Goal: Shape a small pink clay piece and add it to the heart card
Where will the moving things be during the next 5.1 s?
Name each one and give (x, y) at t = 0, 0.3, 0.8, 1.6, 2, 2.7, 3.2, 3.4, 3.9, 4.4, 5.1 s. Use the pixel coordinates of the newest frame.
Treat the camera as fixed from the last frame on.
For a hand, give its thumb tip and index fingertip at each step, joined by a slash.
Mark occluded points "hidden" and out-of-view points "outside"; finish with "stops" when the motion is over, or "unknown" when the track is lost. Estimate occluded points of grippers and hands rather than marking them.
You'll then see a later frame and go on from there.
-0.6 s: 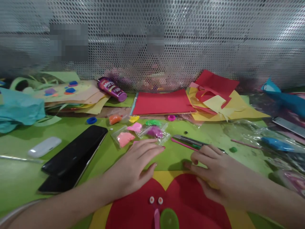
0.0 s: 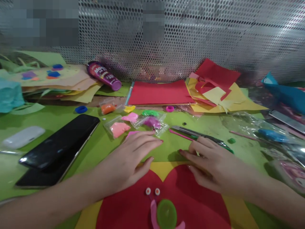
left hand: (151, 155)/(163, 143) (149, 158)/(162, 146) (149, 153)/(160, 143) (178, 157)/(175, 145) (177, 155)/(174, 150) (177, 154)/(175, 151) (174, 153)/(177, 153) (175, 154)/(179, 153) (174, 155)/(180, 153) (174, 154)/(180, 153) (176, 155)/(182, 155)
right hand: (189, 163)/(180, 157) (188, 164)/(181, 156) (192, 163)/(179, 154) (194, 155)/(178, 151) (194, 157)/(182, 155) (192, 158)/(180, 155) (192, 157)/(179, 153) (191, 157)/(181, 155) (191, 157)/(182, 154) (188, 156)/(181, 156) (185, 158)/(196, 167)

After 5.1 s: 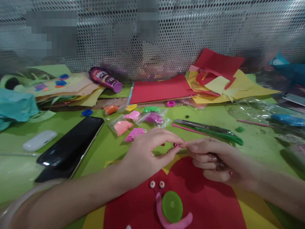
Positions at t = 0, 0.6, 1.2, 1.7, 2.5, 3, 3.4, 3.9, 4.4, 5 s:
small pink clay piece: (176, 145) (177, 144) (180, 148) (181, 149) stops
left hand: (178, 145)/(184, 145) (178, 147)/(181, 142) (181, 149)/(185, 145) stops
right hand: (188, 147)/(199, 155) (194, 146)/(185, 146) (185, 156)/(195, 155) (185, 158)/(191, 153) (185, 149)/(192, 155) (184, 153)/(189, 155) (185, 155)/(192, 154) (185, 157)/(186, 152) (185, 154)/(190, 155) (185, 152)/(191, 156)

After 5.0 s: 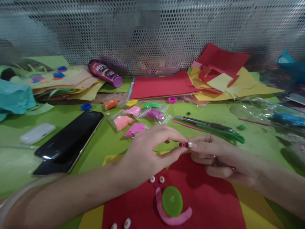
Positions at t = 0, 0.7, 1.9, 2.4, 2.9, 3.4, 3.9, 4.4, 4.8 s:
thin pink sculpting stick: (188, 126) (188, 126) (188, 126) (188, 126) (188, 126) (185, 121) (173, 130) (175, 147) (173, 147)
small pink clay piece: (183, 144) (183, 145) (182, 144) (166, 152) stops
left hand: (184, 145)/(186, 143) (183, 146)/(186, 142) (183, 146)/(185, 143) (159, 137)/(163, 134) (159, 156)/(165, 154) (156, 159)/(164, 155) (156, 156)/(164, 156) (154, 154)/(160, 163) (156, 154)/(165, 155)
right hand: (187, 148)/(193, 152) (187, 148)/(189, 153) (187, 145)/(188, 154) (186, 138)/(178, 144) (193, 127)/(188, 127) (193, 123)/(195, 127) (182, 136)/(178, 134) (188, 150)/(190, 162) (186, 154)/(185, 164)

